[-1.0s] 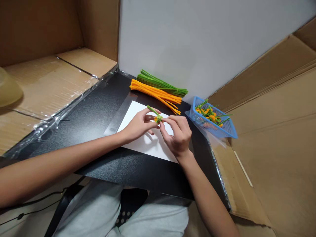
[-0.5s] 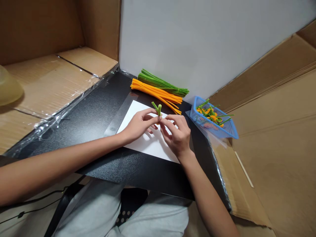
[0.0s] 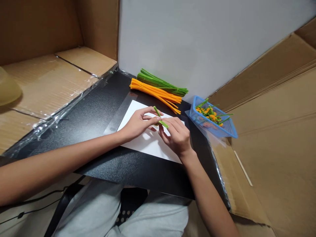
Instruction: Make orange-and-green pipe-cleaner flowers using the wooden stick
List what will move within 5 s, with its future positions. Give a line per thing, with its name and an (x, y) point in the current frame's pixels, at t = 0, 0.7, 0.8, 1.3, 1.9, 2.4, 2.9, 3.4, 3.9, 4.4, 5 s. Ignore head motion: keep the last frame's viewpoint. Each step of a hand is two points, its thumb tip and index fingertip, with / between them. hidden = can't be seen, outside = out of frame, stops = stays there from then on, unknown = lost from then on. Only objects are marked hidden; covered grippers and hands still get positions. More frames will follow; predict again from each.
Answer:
left hand: (165, 119)/(162, 117) (163, 121)/(160, 120) (163, 121)/(160, 120) (164, 120)/(157, 121) (161, 125)/(160, 113) (162, 126)/(160, 119) (162, 124)/(160, 115) (164, 124)/(163, 116) (162, 120)/(159, 120) (160, 120)/(160, 119) (156, 120)/(160, 121)

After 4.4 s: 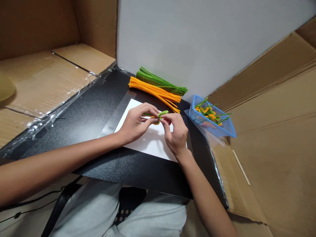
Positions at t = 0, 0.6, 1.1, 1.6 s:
right hand: (162, 120)/(160, 119) (163, 122)/(160, 123) (160, 122)/(162, 128) (162, 119)/(160, 120)

